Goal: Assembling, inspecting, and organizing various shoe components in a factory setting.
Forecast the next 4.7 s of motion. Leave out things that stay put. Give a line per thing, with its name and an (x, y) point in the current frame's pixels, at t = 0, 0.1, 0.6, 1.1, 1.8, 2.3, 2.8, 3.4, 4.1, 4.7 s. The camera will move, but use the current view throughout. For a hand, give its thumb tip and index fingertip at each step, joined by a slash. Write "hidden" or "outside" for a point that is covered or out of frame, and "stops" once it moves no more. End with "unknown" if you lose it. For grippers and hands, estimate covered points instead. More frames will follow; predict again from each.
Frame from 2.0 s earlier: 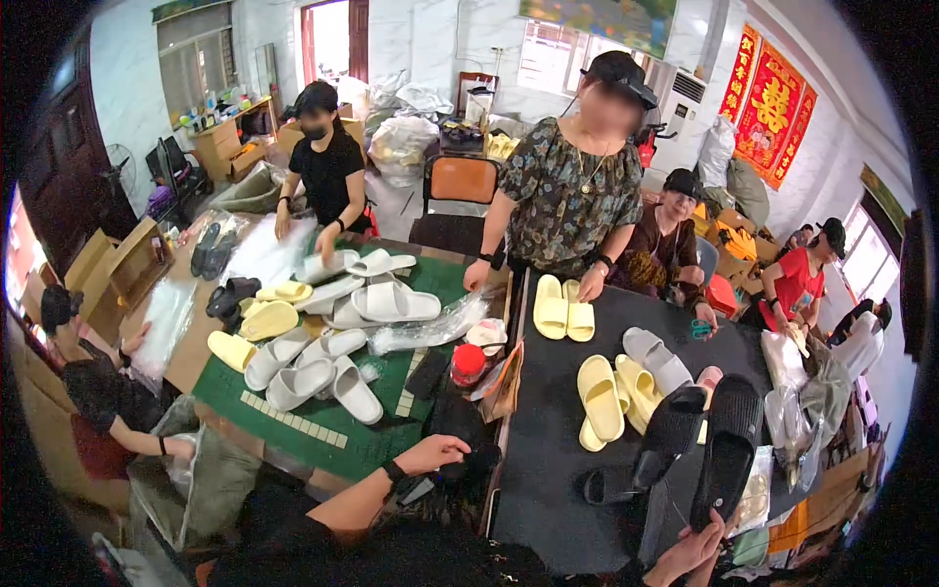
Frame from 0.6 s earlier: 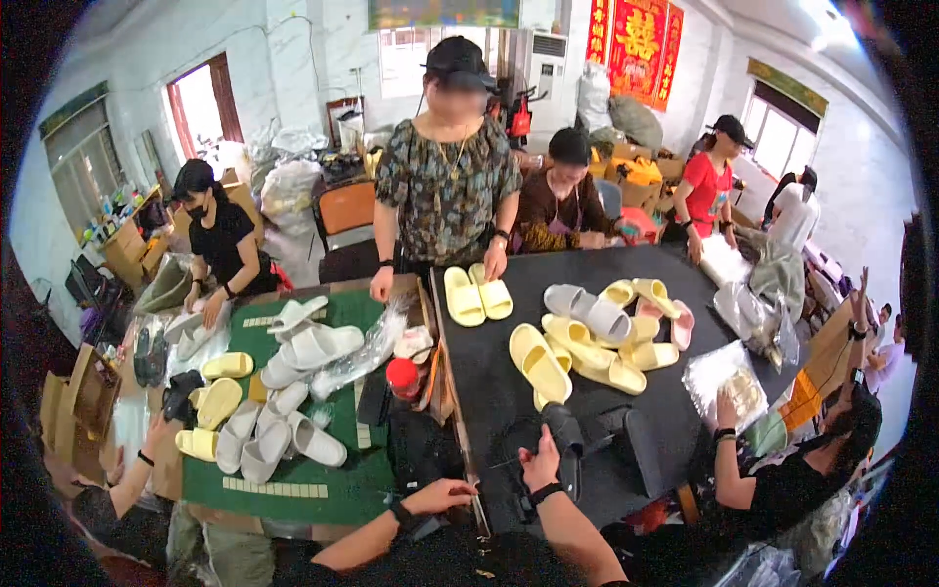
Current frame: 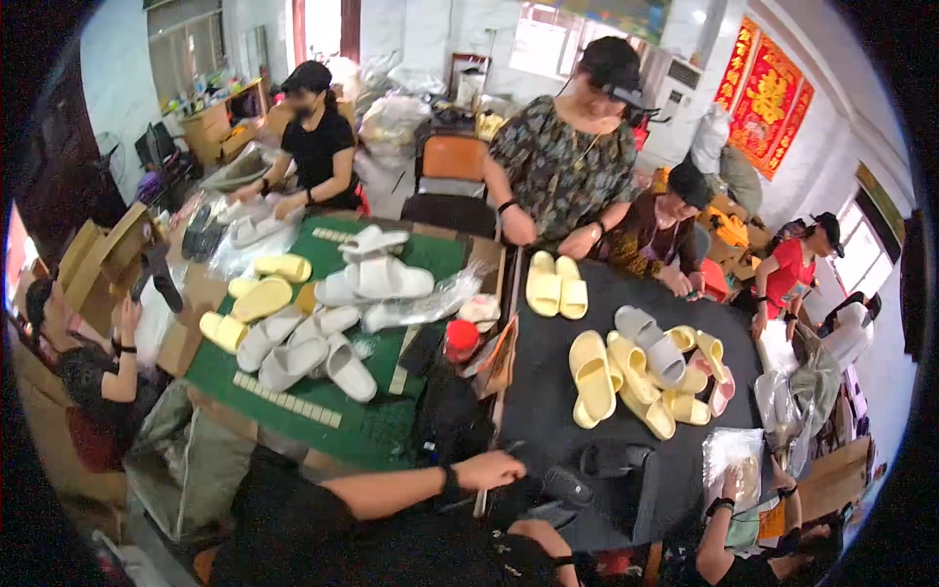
black slide slipper: (560, 484) (563, 482) (534, 447) (546, 463) (548, 458) (543, 459) (534, 468) stops
black slide slipper: (546, 515) (548, 513) (568, 507) (565, 492) (551, 508) stops
thin tie string: hidden hidden hidden hidden (575, 494) (578, 477) (565, 471) (591, 455) (597, 475) (573, 503)
left hand: (511, 482)/(522, 475) (532, 486)/(550, 479) (526, 484)/(522, 481) (526, 491)/(532, 479) (552, 474)/(561, 461) (566, 483)/(563, 490) (555, 476)/(554, 480) (542, 444)/(556, 431) (488, 467)/(494, 467) (482, 480)/(487, 481)
right hand: (514, 531)/(509, 530) (514, 531)/(512, 534) (528, 530)/(528, 533) (557, 504)/(550, 504) (593, 489)/(583, 488) (594, 468)/(588, 469) (574, 474)/(577, 466) (612, 468)/(614, 466) (615, 485)/(612, 483) (599, 491)/(597, 489)

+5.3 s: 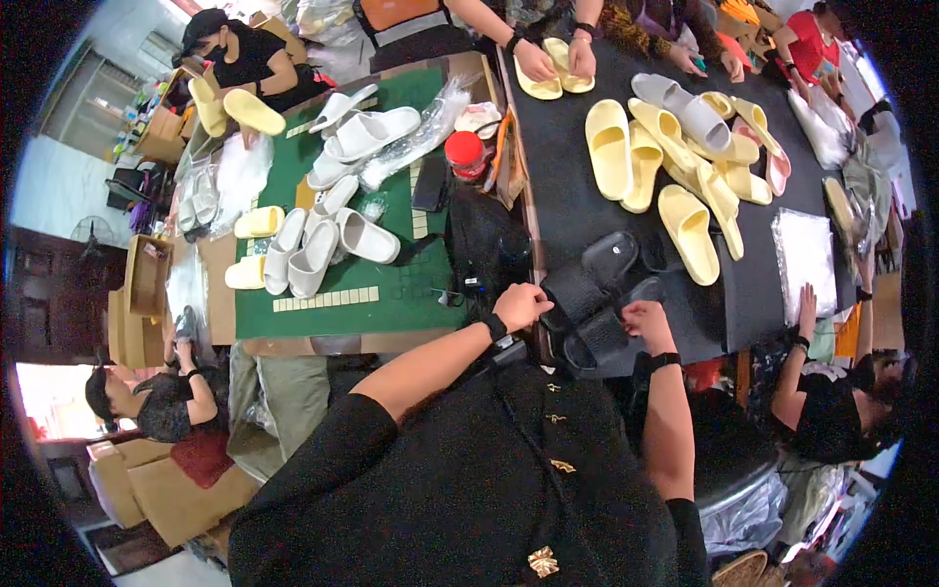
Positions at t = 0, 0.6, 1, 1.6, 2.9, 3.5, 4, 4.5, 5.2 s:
thin tie string: (605, 317) (580, 341) (576, 350) (580, 358) (577, 336) (575, 340) (571, 327) (571, 333) (560, 334)
left hand: (548, 304)/(543, 305) (561, 343)/(557, 348) (565, 361)/(561, 366) (567, 364)/(563, 371) (566, 337)/(572, 343) (570, 322)/(572, 327) (568, 319)/(570, 324) (568, 324)/(573, 326) (558, 331)/(555, 334)
right hand: (626, 314)/(623, 314) (617, 323)/(610, 318) (612, 319)/(606, 319) (615, 325)/(609, 323) (580, 343)/(575, 335) (583, 340)/(584, 343) (576, 327)/(578, 330) (571, 332)/(574, 338) (563, 335)/(566, 335)

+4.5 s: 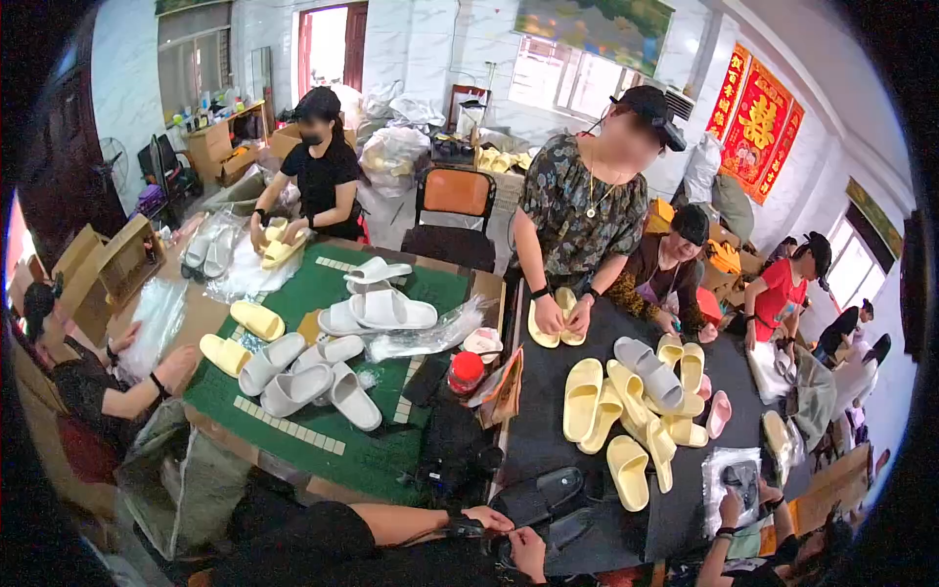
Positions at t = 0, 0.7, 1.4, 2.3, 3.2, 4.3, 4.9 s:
left hand: (509, 526)/(511, 529) (499, 530)/(494, 532) (503, 528)/(497, 531) (496, 531)/(490, 532) (510, 525)/(506, 527) stops

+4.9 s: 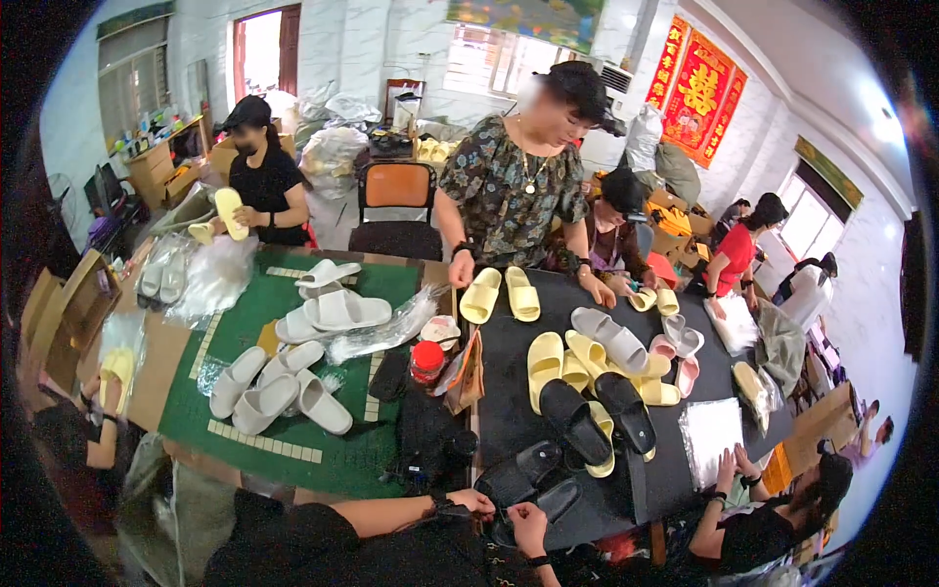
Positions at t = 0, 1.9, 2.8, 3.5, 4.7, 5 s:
thin tie string: (500, 512) (490, 505) (493, 505) (493, 507) (511, 522) (546, 527)
left hand: (494, 510)/(493, 513) (486, 500)/(483, 506) (491, 503)/(490, 508) (496, 506)/(494, 511) (509, 521)/(499, 527) (537, 492)/(535, 491)
right hand: (511, 509)/(515, 510) (497, 505)/(499, 505) (502, 506)/(507, 505) (502, 504)/(505, 504) (513, 524)/(513, 511) (566, 537)/(558, 540)

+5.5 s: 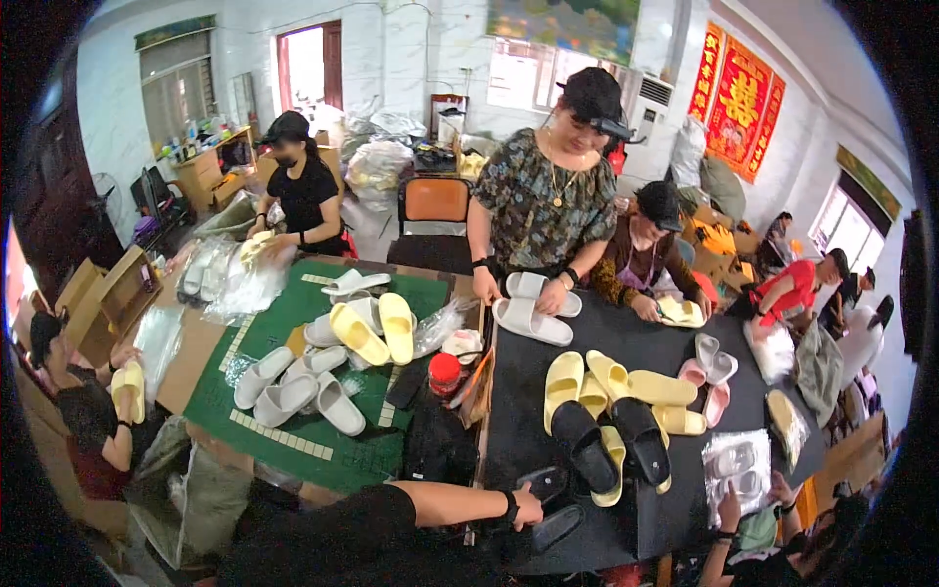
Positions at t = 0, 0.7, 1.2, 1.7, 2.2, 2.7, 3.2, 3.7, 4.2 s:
black slide slipper: (537, 489) (582, 499) (285, 364) (231, 399) (234, 365) stops
black slide slipper: (550, 530) (564, 550) (305, 416) (252, 434) (238, 383) stops
black slide slipper: (584, 446) (584, 446) (584, 446) (583, 449) (603, 456) (537, 499) (553, 488) (524, 484) (510, 511)
black slide slipper: (641, 442) (641, 442) (641, 442) (641, 442) (649, 455) (560, 526) (558, 549) (543, 521) (538, 538)
left hand: (516, 530)/(531, 522) (546, 507)/(549, 496) (268, 410)/(270, 386) (225, 413)/(226, 411) (296, 390)/(297, 381) (495, 496)/(516, 480) (514, 515)/(526, 513) (517, 506)/(540, 499) (563, 497)/(573, 487)
right hand: (612, 535)/(606, 542) (587, 547)/(580, 554) (603, 520)/(593, 522) (578, 429)/(572, 428) (615, 466)/(610, 469) (545, 543)/(542, 545) (529, 555)/(527, 558) (555, 528)/(552, 529) (583, 508)/(578, 505)

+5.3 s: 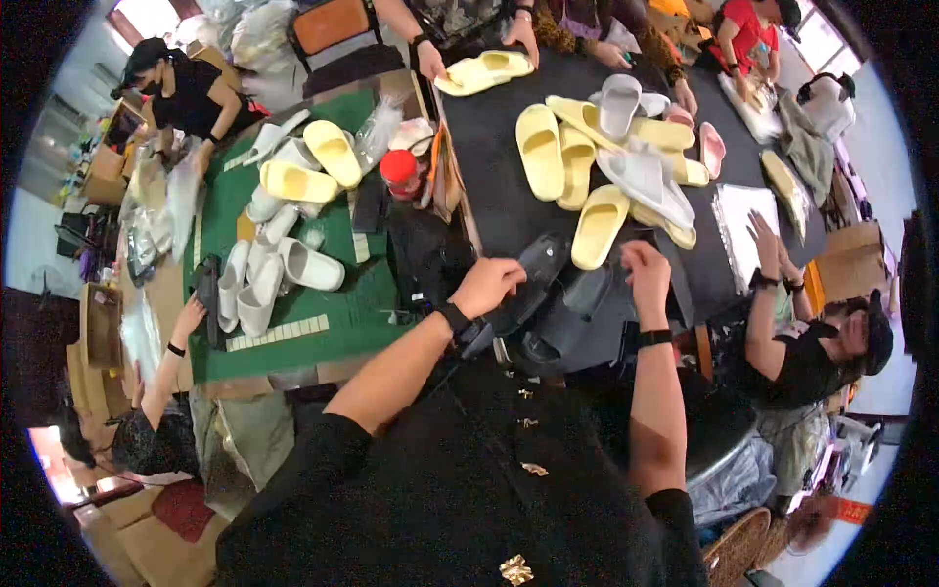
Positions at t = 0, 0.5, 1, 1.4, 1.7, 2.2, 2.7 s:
thin tie string: (605, 264) (622, 264) (603, 296) (581, 291) (562, 300) (542, 313) hidden
left hand: (521, 275)/(522, 280) (499, 298)/(498, 300) (493, 302)/(494, 304) (489, 311)/(488, 311) (483, 320)/(482, 316) (504, 326)/(497, 326) (513, 352)/(512, 357)
right hand: (631, 248)/(628, 246) (644, 247)/(637, 244) (620, 275)/(616, 274) (600, 285)/(597, 283) (578, 288)/(576, 287) (567, 293)/(567, 289) (564, 314)/(566, 310)

